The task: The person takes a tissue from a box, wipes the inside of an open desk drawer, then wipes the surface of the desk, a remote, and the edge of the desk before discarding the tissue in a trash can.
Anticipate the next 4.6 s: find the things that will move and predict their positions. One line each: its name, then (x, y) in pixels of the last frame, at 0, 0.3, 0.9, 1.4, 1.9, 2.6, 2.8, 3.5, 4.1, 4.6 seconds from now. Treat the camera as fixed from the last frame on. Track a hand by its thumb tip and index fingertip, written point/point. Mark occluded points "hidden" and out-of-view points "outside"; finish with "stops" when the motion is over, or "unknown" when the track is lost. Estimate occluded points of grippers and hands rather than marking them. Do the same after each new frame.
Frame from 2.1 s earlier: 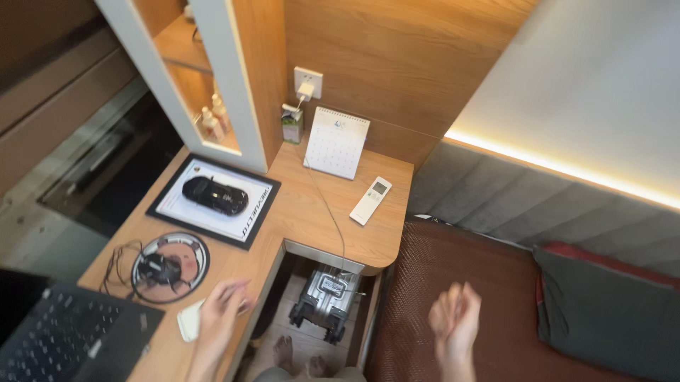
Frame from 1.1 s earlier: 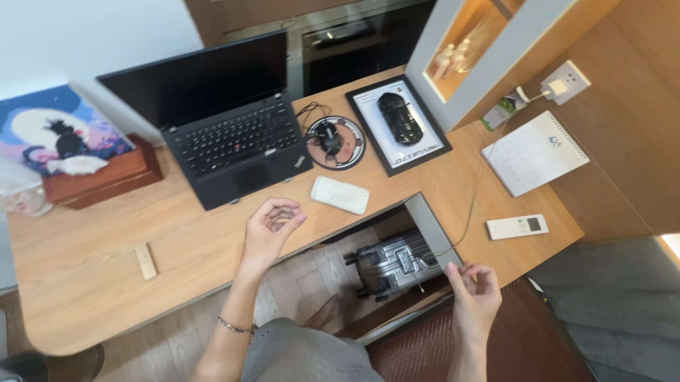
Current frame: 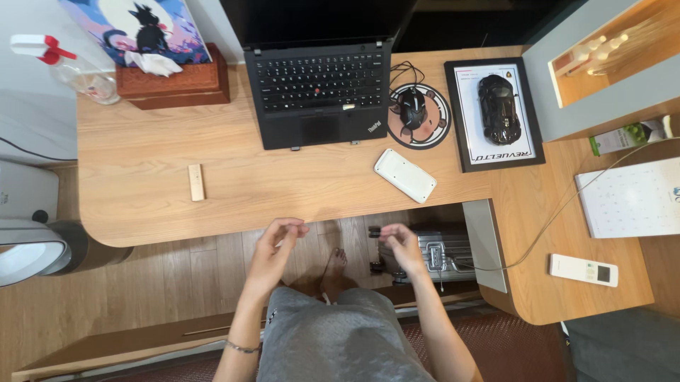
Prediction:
wooden drawer with white front: hidden hidden hidden (406, 201) (404, 213) (407, 234) (407, 237) (415, 225) stops
white tissue: (153, 64) (153, 64) (153, 64) (153, 64) (153, 64) (153, 64) (153, 64) (153, 64) (153, 64) (185, 50)
left hand: (294, 231)/(300, 226) (349, 222)/(350, 190) (359, 215)/(347, 183) (346, 252)/(350, 201) (383, 257)/(375, 226) (387, 271)/(376, 247) (388, 275)/(375, 254) (388, 278)/(379, 257) (392, 289)/(391, 263) (302, 258)/(290, 250)
right hand: (387, 237)/(383, 231) (402, 216)/(394, 213) (401, 195)/(388, 191) (402, 218)/(390, 205) (408, 243)/(396, 231) (421, 276)/(419, 275) (422, 270)/(422, 269) (418, 267)/(419, 265) (220, 139)/(213, 126) (199, 49)/(192, 39)

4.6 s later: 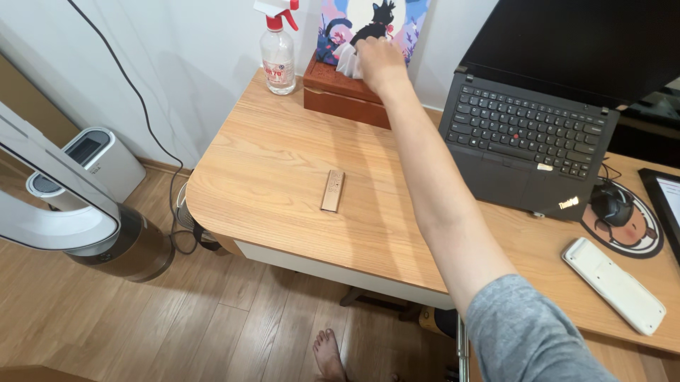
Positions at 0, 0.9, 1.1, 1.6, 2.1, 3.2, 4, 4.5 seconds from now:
white tissue: (352, 59) (354, 45) (350, 42) (349, 38) (363, 27) (562, 262) (575, 351) (596, 367)
left hand: (370, 348)/(355, 330) (355, 316)/(348, 307) (388, 307)/(388, 290) (357, 113)/(353, 75) (348, 116)/(348, 73) (533, 256)/(525, 245) (543, 317)/(541, 310) (522, 320)/(538, 337)
right hand: (365, 62)/(362, 52) (368, 26)/(367, 19) (365, 24)/(362, 15) (364, 27)/(356, 19) outside (553, 280)/(571, 216) (613, 358)/(605, 342) (669, 377)/(654, 371)

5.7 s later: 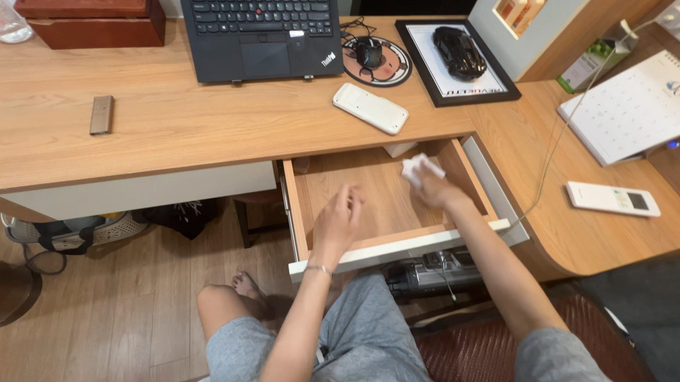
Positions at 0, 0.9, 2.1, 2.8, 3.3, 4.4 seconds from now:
white tissue: (421, 169) (432, 206) (346, 167) (345, 188) (331, 171) (329, 205)
left hand: (358, 200)/(358, 193) (366, 220)/(358, 222) (358, 215)/(352, 218) (358, 216)/(350, 216) (357, 218)/(350, 219) (354, 210)/(346, 210)
right hand: (416, 183)/(416, 167) (437, 209)/(435, 202) (357, 171)/(354, 169) (356, 209)/(342, 194) (337, 191)/(332, 176) (349, 228)/(339, 221)

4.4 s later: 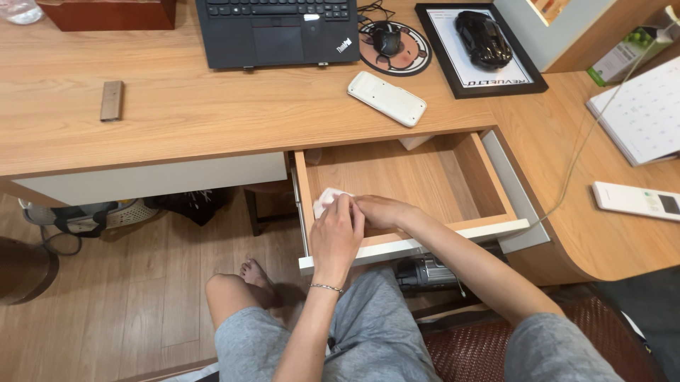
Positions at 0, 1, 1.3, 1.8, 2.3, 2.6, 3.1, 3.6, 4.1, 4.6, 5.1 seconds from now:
white tissue: (329, 201) (438, 149) (452, 142) (452, 217) (346, 223) (327, 188) (335, 213) (314, 160) (336, 210) (366, 210) (457, 206)
left hand: (355, 207)/(348, 207) (364, 217)/(357, 200) (363, 215)/(358, 200) (363, 213)/(358, 198) (330, 201)/(325, 184) (324, 205)/(317, 185) (326, 199)/(318, 186) (327, 198)/(309, 183) (332, 198)/(315, 179) stops
right hand: (349, 224)/(339, 217) (447, 162)/(440, 156) (458, 159)/(457, 158) (458, 216)/(461, 214) (348, 236)/(351, 231) (338, 196)/(327, 188) (340, 217)/(337, 211) (316, 166)/(311, 157) (327, 223)/(320, 213) (377, 217)/(371, 214) (468, 214)/(458, 205)

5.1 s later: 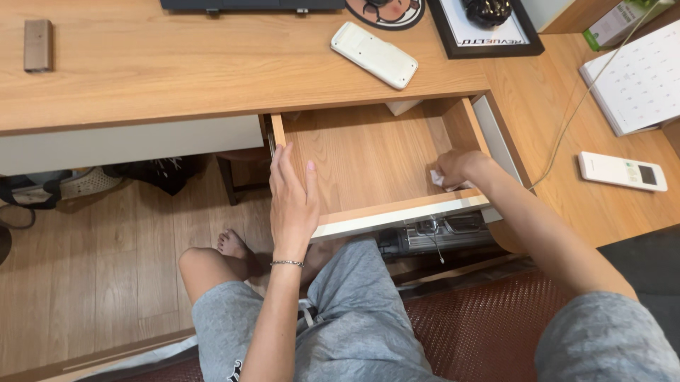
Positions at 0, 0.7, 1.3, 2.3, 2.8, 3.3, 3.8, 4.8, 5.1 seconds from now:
white tissue: (439, 177) (324, 215) (450, 173) (361, 196) (370, 196) (495, 156) (468, 100) (403, 188) (315, 213)
left hand: (310, 166)/(289, 145) (306, 163)/(288, 144) (311, 164)/(290, 146) (298, 161)/(286, 143) (298, 165)/(294, 145) (306, 165)/(301, 146) (305, 166)/(298, 149) (289, 167)/(276, 147) (270, 172)/(265, 151)
right hand: (450, 185)/(440, 176) (324, 210)/(317, 209) (458, 176)/(452, 169) (370, 211)/(365, 204) (379, 210)/(373, 205) (501, 163)/(496, 157) (475, 113)/(467, 103) (415, 206)/(405, 195) (332, 228)/(320, 217)

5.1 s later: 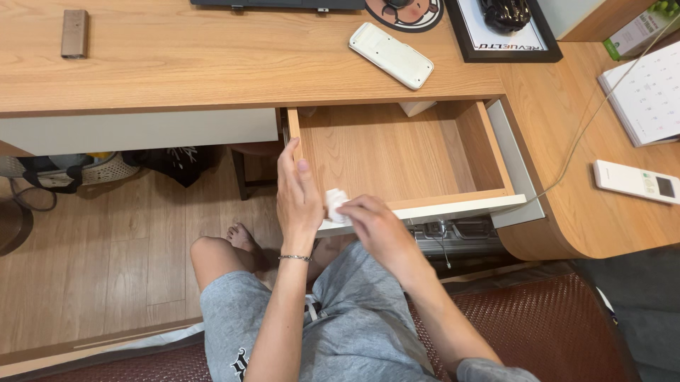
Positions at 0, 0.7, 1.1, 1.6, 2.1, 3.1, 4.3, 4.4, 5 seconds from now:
white tissue: (337, 205) (304, 127) (302, 163) (342, 190) (347, 171) (312, 135) (306, 148) (307, 168) (389, 183)
left hand: (300, 160)/(296, 140) (284, 168)/(287, 157) (280, 167)/(286, 156) (275, 165)/(278, 153) (345, 185)/(343, 169) (308, 146)/(309, 134) (303, 151)/(305, 145) (304, 171)/(304, 164) (372, 202)/(378, 188)
right hand: (351, 221)/(341, 209) (324, 149)/(305, 132) (314, 178)/(305, 166) (357, 204)/(344, 197) (355, 179)/(354, 174) (395, 216)/(393, 213) (393, 210)/(392, 210) (394, 208)/(393, 210) (390, 205)/(393, 184)

